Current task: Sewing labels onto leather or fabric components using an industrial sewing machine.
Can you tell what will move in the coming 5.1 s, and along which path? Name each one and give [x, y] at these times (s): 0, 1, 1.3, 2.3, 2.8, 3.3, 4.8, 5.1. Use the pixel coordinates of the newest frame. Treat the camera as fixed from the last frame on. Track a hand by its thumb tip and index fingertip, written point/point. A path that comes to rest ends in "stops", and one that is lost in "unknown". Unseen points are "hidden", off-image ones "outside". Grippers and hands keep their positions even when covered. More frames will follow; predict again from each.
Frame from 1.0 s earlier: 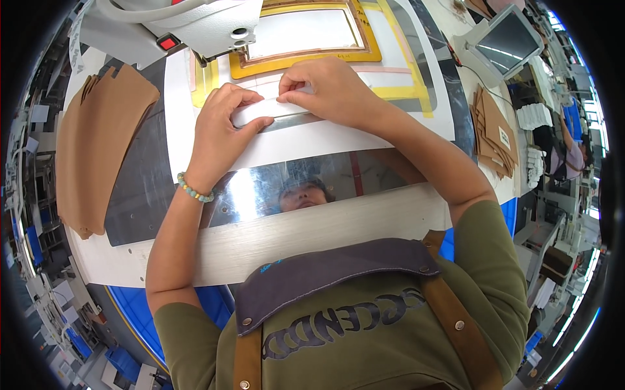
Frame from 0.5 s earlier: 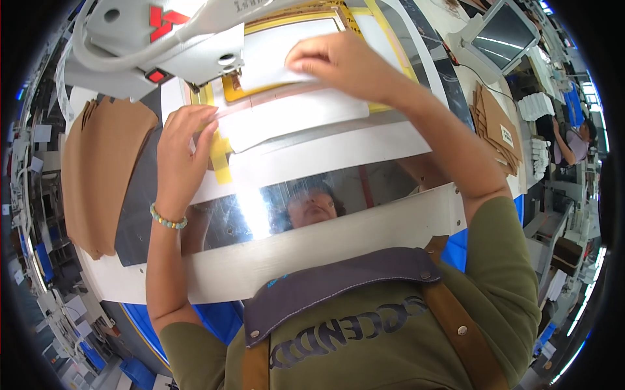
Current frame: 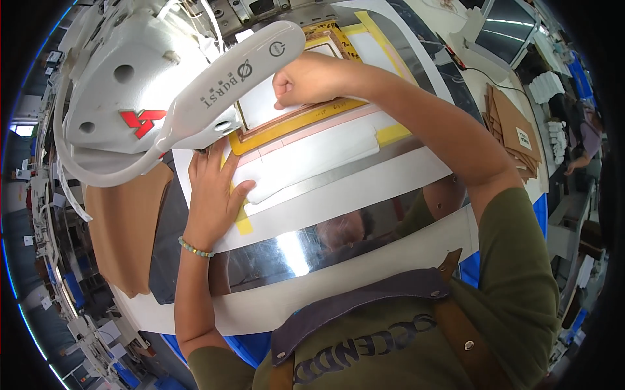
brown fabric panel: [125, 224] [125, 224] [125, 224] [125, 224] [125, 215] [157, 223] [296, 80] [294, 83]
left hand: [253, 179]/[237, 149] [254, 175]/[236, 146] [253, 174]/[236, 145] [251, 169]/[238, 141] [162, 222]/[156, 215] [197, 252]/[193, 247] [228, 171]/[235, 146] [232, 186]/[221, 157]
right hand: [282, 107]/[290, 105] [347, 86]/[346, 87] [350, 85]/[348, 87] [259, 105]/[252, 114] [302, 121]/[286, 126] [235, 198]/[226, 196] [405, 97]/[401, 93] [400, 127]/[401, 93]

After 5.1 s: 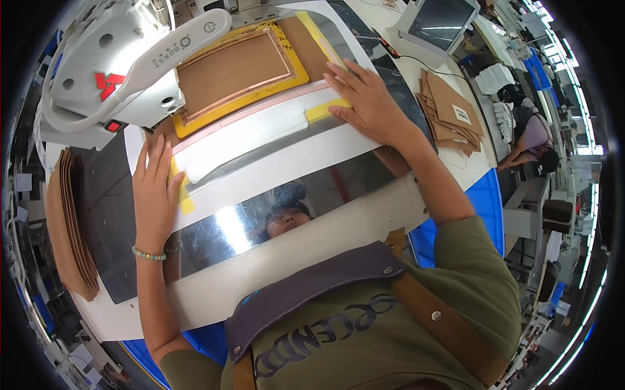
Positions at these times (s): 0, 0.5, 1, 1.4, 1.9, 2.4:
left hand: [177, 172]/[168, 145] [174, 172]/[169, 142] [171, 172]/[168, 142] [165, 170]/[160, 150] [170, 173]/[163, 157] [158, 175]/[156, 156]
right hand: [330, 108]/[331, 79] [334, 105]/[333, 78] [332, 104]/[329, 76] [337, 102]/[329, 77] [335, 102]/[328, 77] [400, 67]/[404, 44]

